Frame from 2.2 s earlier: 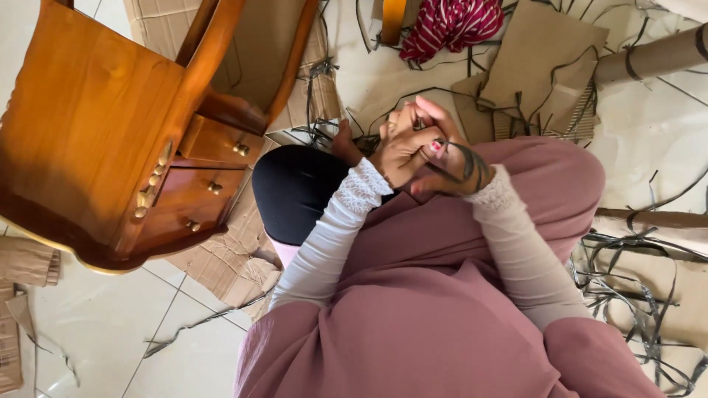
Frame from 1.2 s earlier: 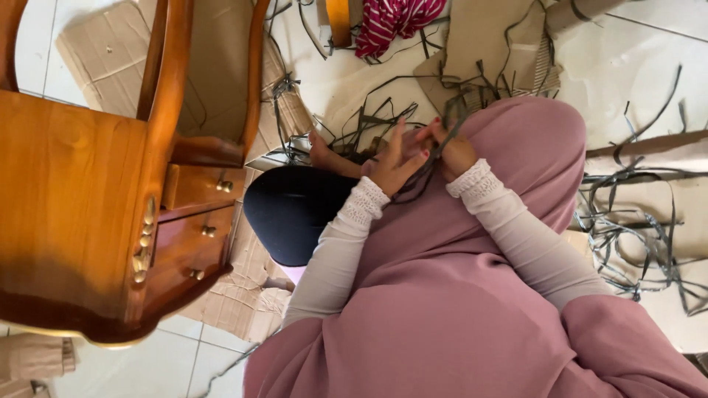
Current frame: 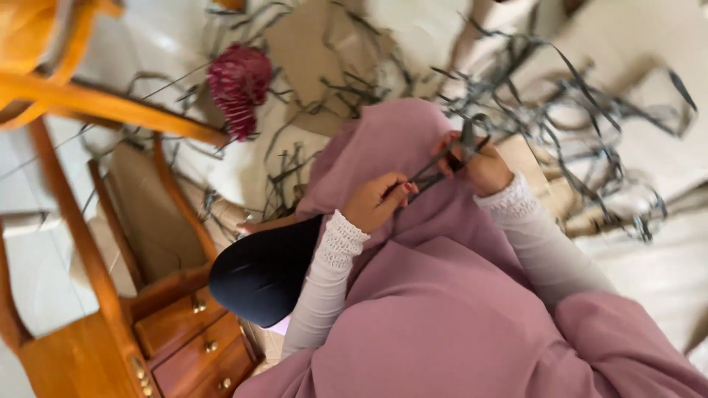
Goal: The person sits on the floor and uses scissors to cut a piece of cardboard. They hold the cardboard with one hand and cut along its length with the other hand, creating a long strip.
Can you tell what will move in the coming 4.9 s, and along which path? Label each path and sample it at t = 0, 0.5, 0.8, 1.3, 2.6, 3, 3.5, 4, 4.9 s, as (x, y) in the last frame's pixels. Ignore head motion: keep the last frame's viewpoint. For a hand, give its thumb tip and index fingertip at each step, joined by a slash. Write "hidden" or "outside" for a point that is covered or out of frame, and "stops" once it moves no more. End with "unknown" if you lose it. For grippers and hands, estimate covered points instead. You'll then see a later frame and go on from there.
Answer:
dark grey plastic strap: (454, 153) (512, 176) (538, 148) hidden hidden hidden hidden hidden hidden
left hand: (407, 184)/(412, 190) (498, 187)/(505, 174) (516, 187)/(528, 170) (505, 186)/(515, 175) (589, 362)/(589, 358) (578, 339)/(571, 345) (662, 259)/(664, 280) (669, 198)/(693, 215) (689, 184)/outside
right hand: (450, 142)/(445, 145) (519, 153)/(520, 156) (545, 159)/(576, 120) (518, 155)/(539, 128) (525, 216)/(527, 212) (590, 188)/(586, 176) (645, 220)/(652, 210) outside outside

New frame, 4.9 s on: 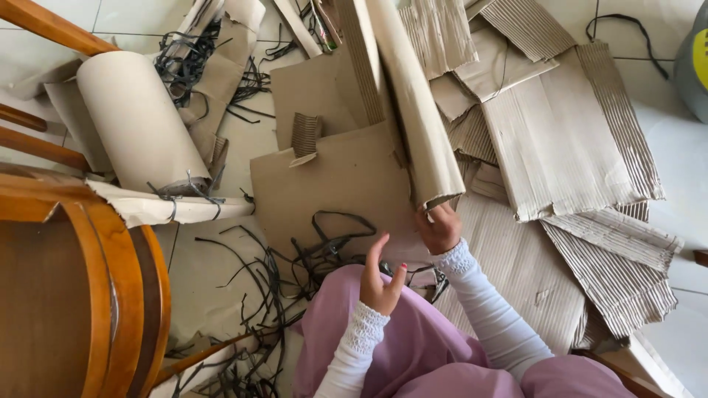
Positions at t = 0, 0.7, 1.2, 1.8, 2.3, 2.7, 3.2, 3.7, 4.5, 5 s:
brown cardboard sheet: (415, 111) (381, 207) (333, 310) outside outside outside outside outside outside outside
folded ribbed corrugated cardboard: (363, 64) (424, 172) (364, 306) stops
black-handled scissors: (256, 389) (256, 389) (256, 389) hidden hidden hidden hidden (253, 382) (238, 367) outside
left hand: (400, 265)/(387, 237) (390, 279)/(371, 265) (314, 374)/(305, 364) outside outside outside outside outside outside outside
right hand: (424, 207)/(423, 213) (393, 325)/(401, 332) outside outside outside outside (264, 356)/(264, 353) (262, 383)/(276, 358) (261, 363)/(251, 346) outside

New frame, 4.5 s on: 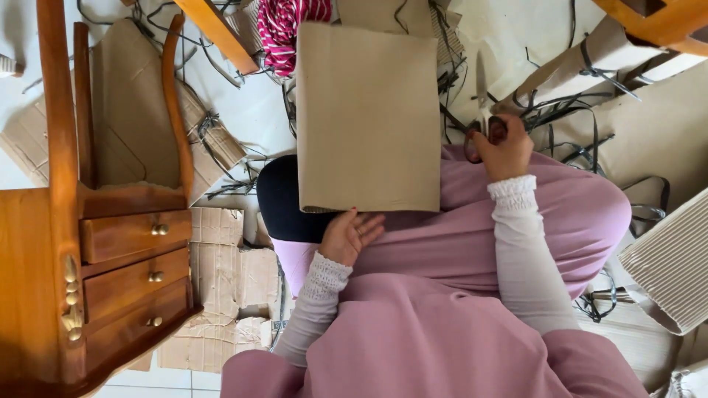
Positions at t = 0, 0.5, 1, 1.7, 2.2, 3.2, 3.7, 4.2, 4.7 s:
brown cardboard sheet: (368, 119) (372, 115) (372, 115) (400, 110) (365, 99) (372, 118) (371, 119) (374, 119) (378, 118)
black-handled scissors: (483, 113) (392, 187) (448, 178) (452, 174) (421, 228) (404, 203) (409, 197) (408, 203) (412, 191)
left hand: (357, 207)/(360, 210) (395, 187)/(399, 177) (392, 222)/(399, 209) (389, 185)/(388, 179) (347, 168)/(350, 165) (385, 170)/(387, 168) (374, 171)/(378, 169) (388, 170)/(385, 163) (394, 177)/(389, 168)
right hand: (477, 135)/(496, 120) (399, 212)/(422, 184) (434, 203)/(438, 197) (449, 210)/(429, 206) (441, 271)/(431, 268) (403, 218)/(398, 240) (409, 213)/(404, 240) (403, 221)/(405, 242) (413, 207)/(399, 228)

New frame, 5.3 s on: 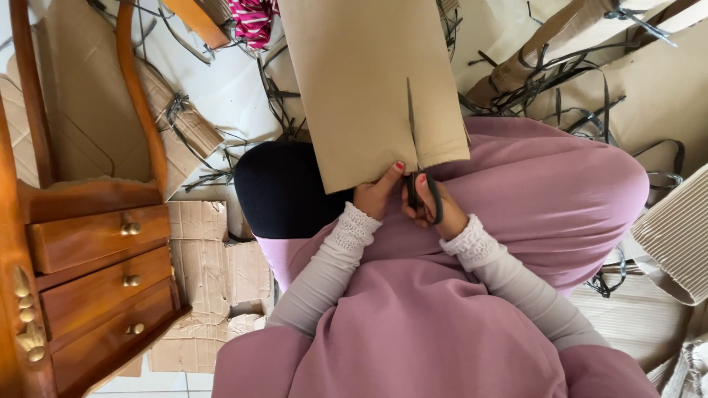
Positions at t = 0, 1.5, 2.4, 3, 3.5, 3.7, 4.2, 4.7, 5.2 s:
brown cardboard sheet: (374, 88) (377, 83) (377, 80) (372, 82) (371, 81) (371, 80) (370, 67) (383, 48) (378, 58)
black-handled scissors: (417, 157) (413, 145) (418, 118) (419, 110) (420, 96) (420, 90) (420, 66) (449, 37) (448, 44)
left hand: (398, 166)/(389, 152) (410, 190)/(405, 170) (418, 198)/(417, 205) (419, 226)/(420, 228) (416, 237)/(419, 238) (416, 235)/(421, 240) (415, 237)/(418, 244) (415, 230)/(421, 221) (382, 215)/(372, 194)
right hand: (420, 169)/(403, 197) (418, 158)/(424, 197) (414, 136)/(416, 168) (421, 126)/(423, 161) (419, 117)/(422, 152) (416, 114)/(421, 146) (420, 93)/(422, 128) (453, 59)/(451, 112) (442, 65)/(435, 116)

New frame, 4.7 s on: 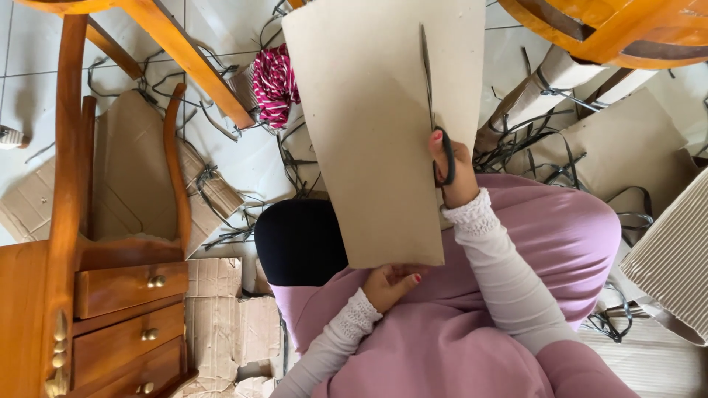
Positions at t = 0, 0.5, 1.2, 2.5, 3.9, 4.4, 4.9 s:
brown cardboard sheet: (382, 124) (377, 132) (372, 135) (366, 140) (326, 156) (345, 141) (333, 142)
black-handled scissors: (433, 113) (433, 118) (423, 87) (430, 61) (405, 198) (445, 173) (444, 193)
left hand: (420, 275)/(425, 268) (388, 265)/(378, 246) (398, 270)/(389, 253) (394, 278)/(383, 254) (390, 233)/(386, 241) (379, 231)/(359, 212) (348, 212)/(341, 211)
right hand: (437, 128)/(440, 168) (430, 133)/(428, 173) (424, 93)/(424, 134) (422, 67)/(437, 108) (395, 218)/(407, 222) (430, 198)/(443, 205) (448, 216)/(439, 233)

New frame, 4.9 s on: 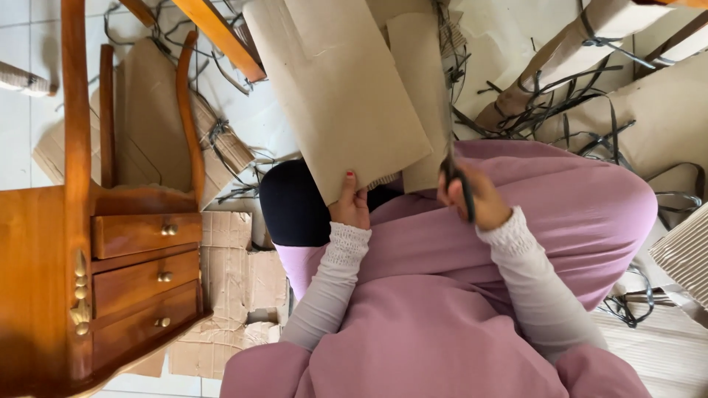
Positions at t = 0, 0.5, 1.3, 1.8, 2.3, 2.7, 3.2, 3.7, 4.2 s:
brown cardboard sheet: (337, 94) (351, 115) (365, 118) (356, 117) (362, 113) (365, 111) (375, 109) (383, 105) (371, 108)
black-handled scissors: (451, 155) (421, 226) (398, 210) (404, 209) (393, 191) (392, 187) (396, 178) (395, 169) (394, 168)
left hand: (351, 171)/(345, 170) (354, 171)/(343, 165) (367, 175)/(350, 165) (365, 175)/(352, 166) (373, 177)/(361, 168) (376, 177)/(365, 168) (386, 179)/(374, 168) (392, 182)/(377, 164) (391, 183)/(374, 163)
right hand: (451, 180)/(443, 198) (428, 239)/(428, 261) (400, 224)/(400, 249) (403, 228)/(412, 249) (388, 206)/(401, 228) (389, 209)/(402, 231) (391, 198)/(399, 220) (399, 179)/(394, 210) (396, 178)/(395, 212)

